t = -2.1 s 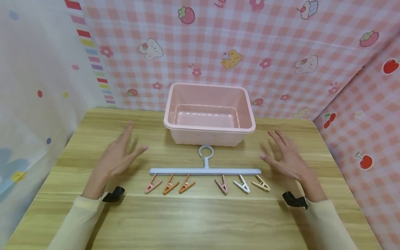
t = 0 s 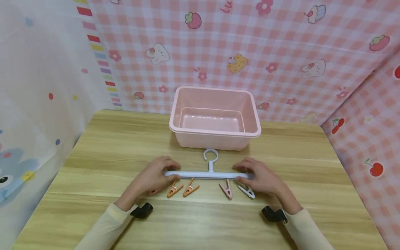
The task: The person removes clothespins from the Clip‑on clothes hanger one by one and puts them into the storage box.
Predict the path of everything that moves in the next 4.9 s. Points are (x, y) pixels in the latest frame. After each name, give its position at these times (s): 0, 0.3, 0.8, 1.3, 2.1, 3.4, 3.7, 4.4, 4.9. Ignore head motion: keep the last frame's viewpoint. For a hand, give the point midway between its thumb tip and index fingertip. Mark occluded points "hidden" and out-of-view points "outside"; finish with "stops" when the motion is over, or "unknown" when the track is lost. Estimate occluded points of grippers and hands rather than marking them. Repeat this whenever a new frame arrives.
pale blue clip hanger: (211, 175) (211, 175) (211, 175) (212, 175) (214, 169) (207, 156) (204, 153) (194, 147) (191, 146)
white clothespin: (248, 191) (248, 192) (247, 192) (248, 194) (250, 185) (241, 167) (239, 163) (231, 154) (228, 152)
left hand: (181, 171) (182, 174) (182, 174) (182, 174) (185, 166) (191, 157) (188, 155) (178, 150) (175, 149)
right hand: (232, 171) (232, 175) (233, 175) (235, 177) (237, 170) (237, 156) (241, 151) (249, 141) (248, 144)

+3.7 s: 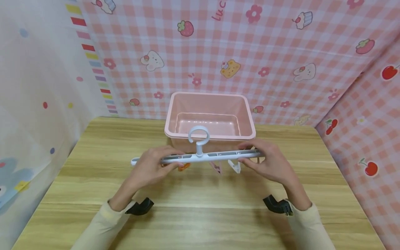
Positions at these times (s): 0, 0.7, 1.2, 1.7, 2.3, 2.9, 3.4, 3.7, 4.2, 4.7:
pale blue clip hanger: (199, 157) (189, 151) (187, 150) (186, 151) (184, 152) stops
beige clothespin: hidden (244, 155) (242, 154) (241, 157) (247, 154) (248, 155) (249, 156) (250, 156) (251, 152) (256, 145)
white clothespin: (235, 166) (226, 157) (224, 156) (223, 157) (222, 157) (220, 159) (220, 158) (221, 158) (218, 155) (219, 158)
left hand: (184, 159) (173, 155) (171, 154) (171, 154) (169, 155) stops
right hand: (236, 154) (244, 144) (243, 147) (240, 153) (246, 150) (247, 151) (247, 151) (248, 151) (249, 149) (251, 144)

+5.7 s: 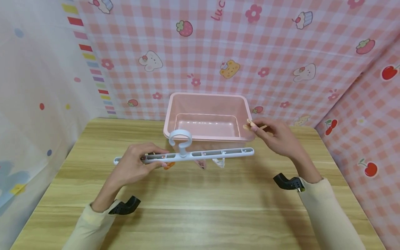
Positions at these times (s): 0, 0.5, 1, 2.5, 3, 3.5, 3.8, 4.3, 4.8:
beige clothespin: (253, 126) (248, 116) (244, 110) (221, 127) stops
right hand: (247, 127) (243, 119) (240, 112) (230, 109) (233, 110) (236, 113) (239, 117) (243, 124) (245, 131)

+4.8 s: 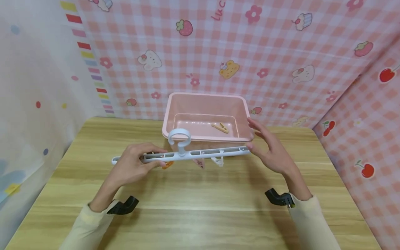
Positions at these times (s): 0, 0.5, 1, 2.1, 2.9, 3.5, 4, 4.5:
white clothespin: (218, 161) (218, 160) (218, 160) (219, 160) (220, 162) (221, 163) (226, 161) (229, 161)
right hand: (244, 132) (246, 139) (246, 145) (232, 156) (219, 160) (218, 160) (225, 159) (227, 159)

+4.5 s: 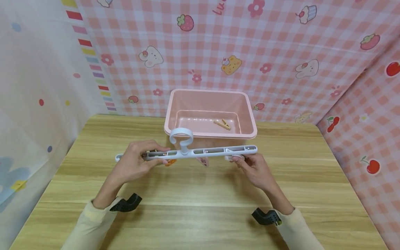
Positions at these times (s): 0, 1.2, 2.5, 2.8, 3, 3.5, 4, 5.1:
white clothespin: (231, 158) (231, 156) (238, 155) (243, 151) (246, 143) (253, 136) (254, 129) (249, 117)
right hand: (230, 156) (230, 154) (236, 152) (241, 148) (245, 145) (248, 137) (248, 130) (243, 119)

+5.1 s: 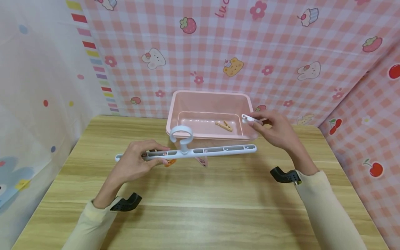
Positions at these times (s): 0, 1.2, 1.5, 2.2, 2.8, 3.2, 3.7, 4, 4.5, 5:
white clothespin: (251, 119) (245, 105) (242, 105) (231, 127) stops
right hand: (245, 120) (239, 108) (236, 108) (233, 106) (235, 109) (237, 112) (238, 120) (238, 124) (233, 134) (226, 145)

